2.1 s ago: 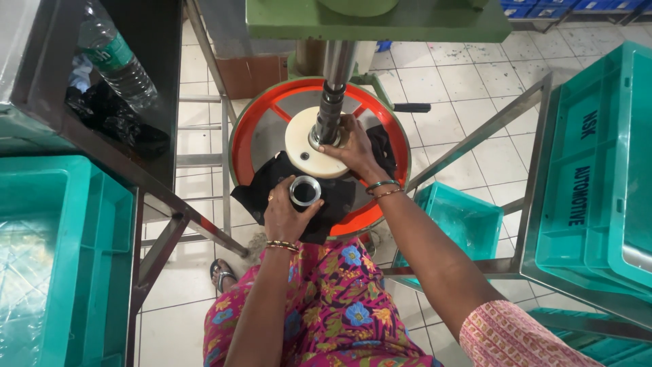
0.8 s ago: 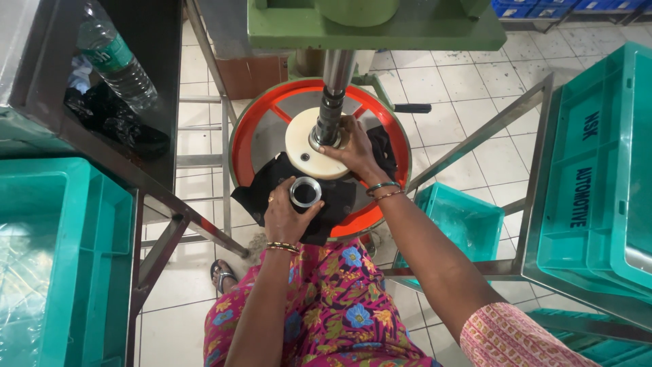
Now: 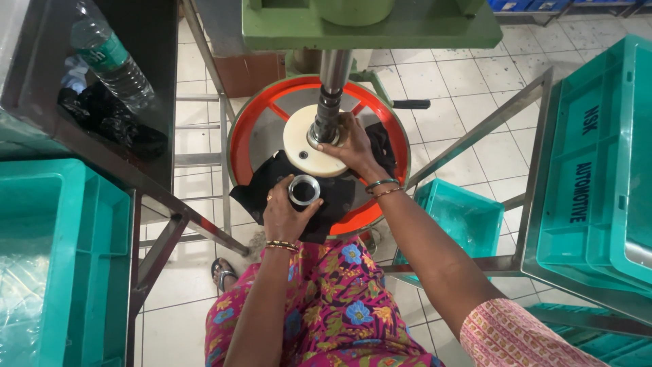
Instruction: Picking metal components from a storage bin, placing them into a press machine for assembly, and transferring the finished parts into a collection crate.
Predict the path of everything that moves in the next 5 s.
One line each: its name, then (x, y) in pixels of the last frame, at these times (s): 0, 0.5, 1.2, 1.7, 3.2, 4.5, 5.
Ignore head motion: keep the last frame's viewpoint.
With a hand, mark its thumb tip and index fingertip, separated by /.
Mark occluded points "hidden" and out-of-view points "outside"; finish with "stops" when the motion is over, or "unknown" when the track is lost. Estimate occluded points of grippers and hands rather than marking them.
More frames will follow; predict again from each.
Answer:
shiny steel ring sleeve: (323, 136) (323, 138) (323, 138) (323, 139) (332, 139) (576, 148) outside
shiny steel ring sleeve: (304, 191) (303, 191) (303, 191) (299, 191) (300, 150) (317, 143) (317, 143)
left hand: (320, 202)/(291, 178) (320, 204)/(290, 178) (320, 205)/(286, 175) (317, 201)/(283, 172) (315, 163)/(283, 129) unknown
right hand: (317, 149)/(334, 116) (317, 150)/(334, 117) (318, 149)/(332, 117) (317, 151)/(334, 118) (329, 154)/(340, 118) (624, 165)/(592, 131) outside

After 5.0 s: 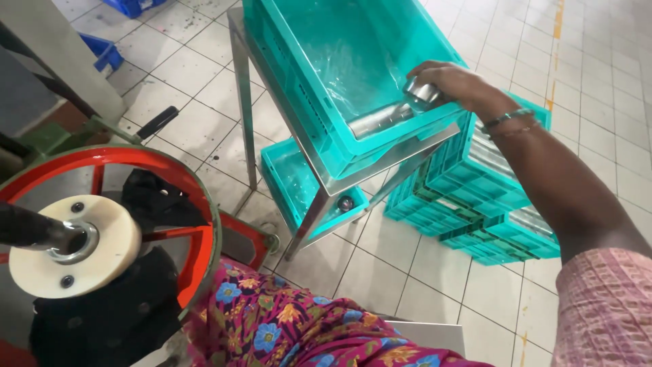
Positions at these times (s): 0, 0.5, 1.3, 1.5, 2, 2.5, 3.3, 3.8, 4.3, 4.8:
shiny steel ring sleeve: (424, 92) (389, 80) hidden hidden hidden hidden hidden hidden hidden hidden
shiny steel ring sleeve: (74, 242) (74, 242) (74, 242) (74, 242) (74, 242) (74, 242) (74, 242) (74, 242) (86, 251) (80, 255)
shiny steel ring sleeve: hidden hidden outside outside hidden outside (104, 327) (114, 321) stops
right hand: (418, 76)/(407, 73) (379, 79)/(381, 64) (178, 321)/(162, 315) (185, 307)/(174, 298) (194, 310)/(182, 305) (207, 321)/(196, 317) (136, 320)/(125, 315) (128, 259)/(120, 250) (95, 267)/(65, 230) (88, 270)/(61, 232)

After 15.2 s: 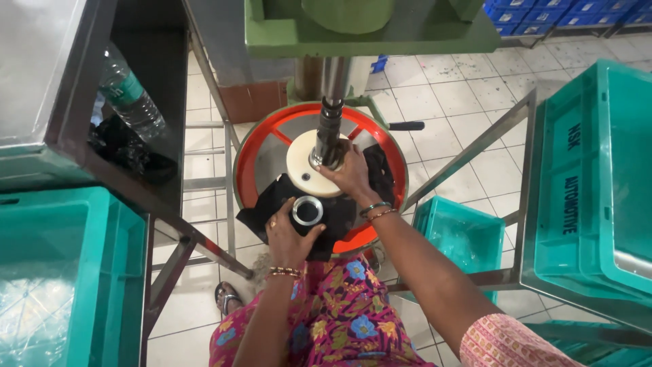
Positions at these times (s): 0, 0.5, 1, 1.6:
shiny steel ring sleeve: (325, 160) (325, 161) (327, 162) (342, 161)
shiny steel ring sleeve: (308, 211) (307, 212) (292, 182) (305, 165)
left hand: (323, 227)/(291, 199) (322, 223)/(288, 194) (311, 189)/(269, 161) (318, 177)/(290, 141)
right hand: (317, 170)/(334, 142) (317, 170)/(336, 140) (320, 174)/(335, 140) (337, 175)/(352, 141)

